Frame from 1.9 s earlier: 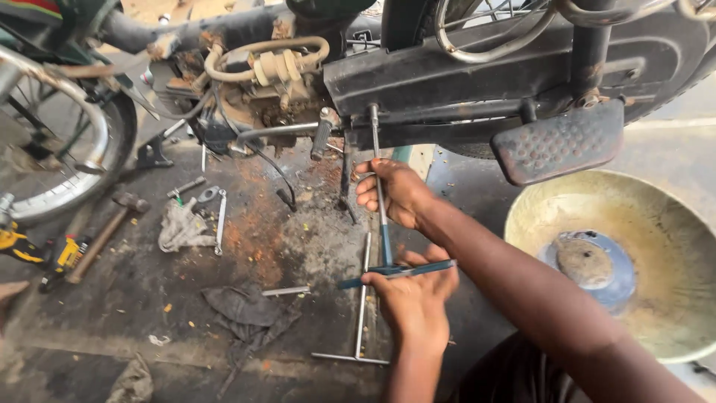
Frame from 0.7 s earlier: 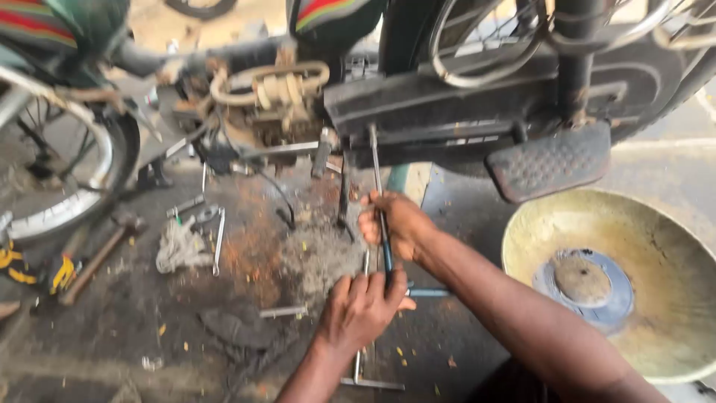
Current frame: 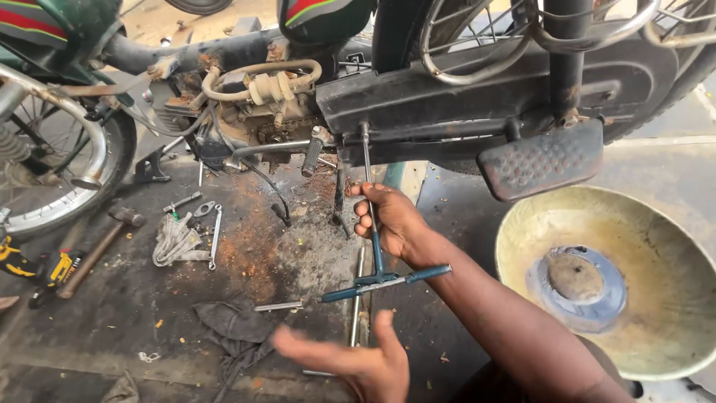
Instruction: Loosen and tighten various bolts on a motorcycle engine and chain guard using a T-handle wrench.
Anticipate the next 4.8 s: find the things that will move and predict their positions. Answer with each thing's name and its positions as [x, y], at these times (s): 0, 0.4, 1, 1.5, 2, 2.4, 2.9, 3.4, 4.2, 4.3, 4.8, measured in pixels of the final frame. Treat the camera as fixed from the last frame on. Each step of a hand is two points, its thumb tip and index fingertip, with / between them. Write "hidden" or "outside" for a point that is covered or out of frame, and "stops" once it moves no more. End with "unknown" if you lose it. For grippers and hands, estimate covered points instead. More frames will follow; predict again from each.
T-handle socket wrench with blue handle: [375, 235] [356, 239] [371, 229] [367, 244] [344, 242] [375, 241] [365, 240] [372, 227] [350, 235] [355, 234] [365, 235]
left hand: [373, 305]/[305, 311] [399, 279]/[398, 286] [406, 275]/[371, 254] [363, 296]/[329, 288] [401, 271]/[373, 264] [379, 274]/[375, 274] [368, 278]/[397, 275] [402, 285]/[374, 256] [362, 264]/[354, 257] [363, 267]/[366, 263] [371, 299]/[361, 289]
right hand: [369, 184]/[356, 193] [375, 190]/[346, 210] [365, 189]/[349, 195] [368, 201]/[353, 198] [359, 195]/[349, 201] [364, 202]/[352, 204] [363, 195]/[341, 199] [363, 182]/[350, 189] [362, 186]/[346, 191] [361, 188]/[343, 190] [363, 186]/[349, 194]

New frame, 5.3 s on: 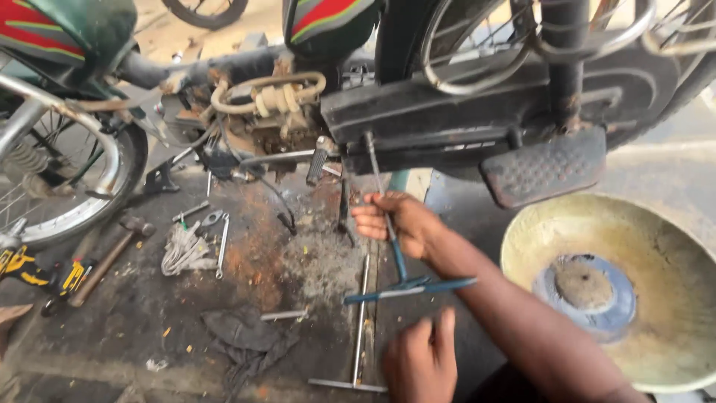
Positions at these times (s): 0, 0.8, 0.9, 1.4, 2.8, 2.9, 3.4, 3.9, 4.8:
T-handle socket wrench with blue handle: [394, 241] [384, 245] [380, 247] [377, 244] [317, 331] [319, 331] [315, 330] [351, 311] [404, 264]
small dark bolt: hidden hidden hidden hidden [374, 143] [372, 147] [388, 178] [418, 314] hidden
left hand: [406, 303]/[423, 308] [374, 297]/[377, 272] [387, 311]/[345, 301] [372, 289]/[388, 282] [322, 338]/[341, 343] [323, 338]/[341, 344] [321, 338]/[335, 350] [363, 341]/[372, 345] [406, 308]/[405, 302]
right hand: [376, 194]/[364, 198] [378, 190]/[362, 197] [376, 191]/[363, 198] [368, 199]/[367, 205] [378, 143]/[394, 143] [381, 144]/[395, 140] [398, 176]/[403, 178] [423, 310]/[427, 303] [397, 218]/[385, 221]

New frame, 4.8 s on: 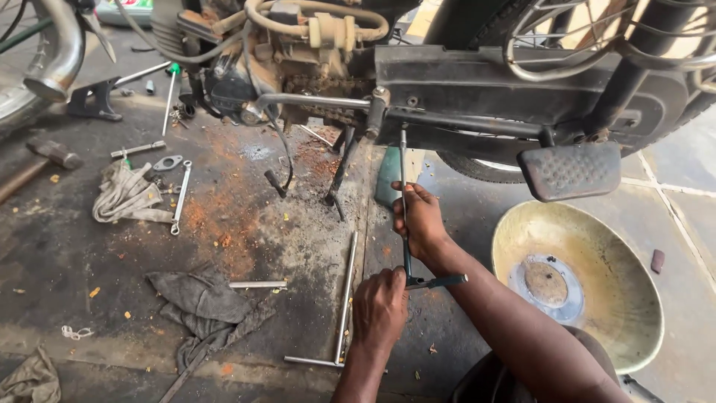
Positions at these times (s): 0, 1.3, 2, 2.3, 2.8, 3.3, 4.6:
T-handle socket wrench with blue handle: [405, 235] [408, 227] [405, 220] [397, 213] [397, 211] [445, 224] [412, 227]
left hand: [397, 279]/[398, 273] [407, 269]/[395, 263] [418, 266]/[404, 263] [388, 264]/[401, 260] [399, 261]/[408, 266] [481, 252]/[472, 242] [411, 269]/[402, 256]
right hand: [408, 188]/[393, 188] [415, 178]/[399, 180] [447, 273]/[415, 209] [354, 262]/[364, 277] [353, 256]/[382, 280] [440, 270]/[447, 212] [417, 270]/[434, 281]

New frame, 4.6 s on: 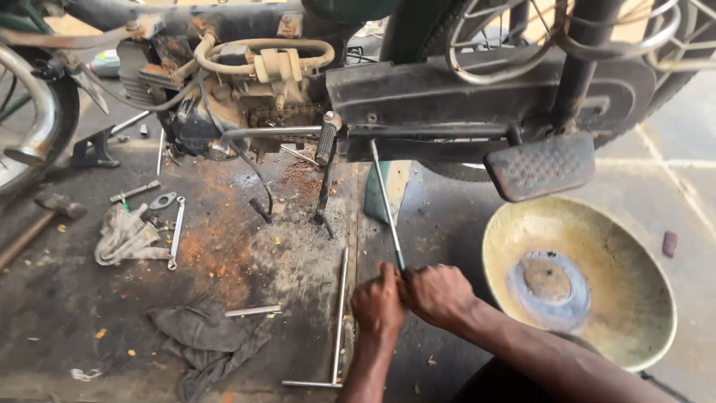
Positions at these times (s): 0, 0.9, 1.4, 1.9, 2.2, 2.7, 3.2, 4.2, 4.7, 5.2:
T-handle socket wrench with blue handle: [394, 235] [377, 234] [378, 227] [382, 229] [378, 229] [384, 236] [382, 233] [434, 221] [399, 224] [378, 229]
left hand: [401, 277]/[389, 265] [365, 280]/[369, 256] [364, 279]/[366, 264] [365, 280]/[370, 257] [364, 266]/[365, 250] [361, 284]/[361, 266] [373, 269]/[364, 271] [481, 264]/[479, 271] [418, 268]/[427, 265] [355, 312]/[331, 258]
right hand: [398, 281]/[420, 290] [376, 280]/[389, 281] [379, 271]/[381, 273] [377, 272]/[378, 273] [372, 261]/[371, 268] [378, 267]/[382, 275] [381, 310]/[402, 289] [477, 282]/[465, 273] [392, 282]/[390, 252] [376, 283]/[364, 260]

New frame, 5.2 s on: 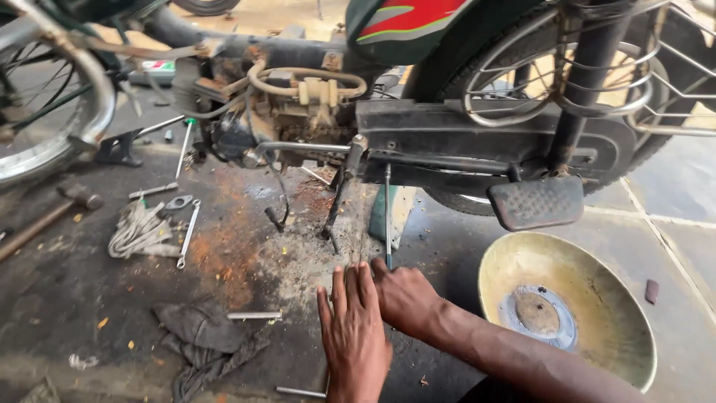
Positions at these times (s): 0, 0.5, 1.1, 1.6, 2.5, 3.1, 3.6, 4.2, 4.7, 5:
T-handle socket wrench with blue handle: [388, 246] [395, 259] [400, 246] [405, 260] [401, 257] [400, 255] [395, 244] [409, 249] [409, 251] [401, 249]
left hand: [367, 314]/[357, 259] [385, 308]/[373, 291] [387, 312]/[369, 273] [386, 311]/[376, 293] [407, 323]/[395, 285] [383, 308]/[377, 293] [364, 304]/[355, 280] [390, 301]/[378, 290] [400, 300]/[393, 305] [387, 304]/[387, 284]
right hand: [383, 294]/[373, 273] [429, 297]/[432, 280] [386, 277]/[400, 251] [425, 314]/[455, 251] [393, 296]/[393, 243] [410, 306]/[462, 260] [394, 291]/[407, 246] [422, 296]/[445, 237] [412, 329]/[485, 297] [393, 276]/[414, 242]

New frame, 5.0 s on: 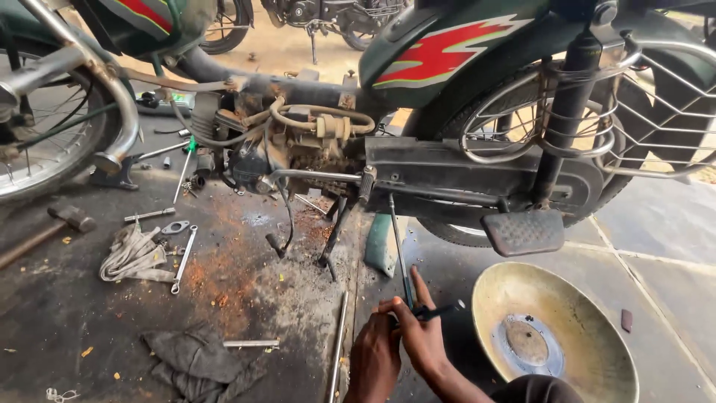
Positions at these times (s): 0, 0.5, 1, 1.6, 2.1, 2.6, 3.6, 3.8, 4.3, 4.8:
T-handle socket wrench with blue handle: [404, 275] [398, 272] [404, 277] [398, 276] [403, 280] [395, 281] [386, 276] [389, 280] [400, 280] [402, 276]
left hand: [391, 328]/[391, 309] [407, 323]/[378, 290] [404, 327]/[388, 332] [367, 314]/[363, 294] [387, 328]/[379, 321] [378, 338]/[360, 296] [382, 320]/[364, 314] [391, 324]/[390, 334] [405, 359]/[392, 366] [396, 333]/[382, 330]
right hand: [398, 300]/[415, 270] [406, 314]/[393, 265] [429, 311]/[464, 293] [403, 318]/[391, 276] [415, 337]/[453, 283] [390, 330]/[390, 309] [410, 309]/[406, 301] [416, 307]/[445, 263] [392, 317]/[405, 280] [406, 322]/[395, 268]

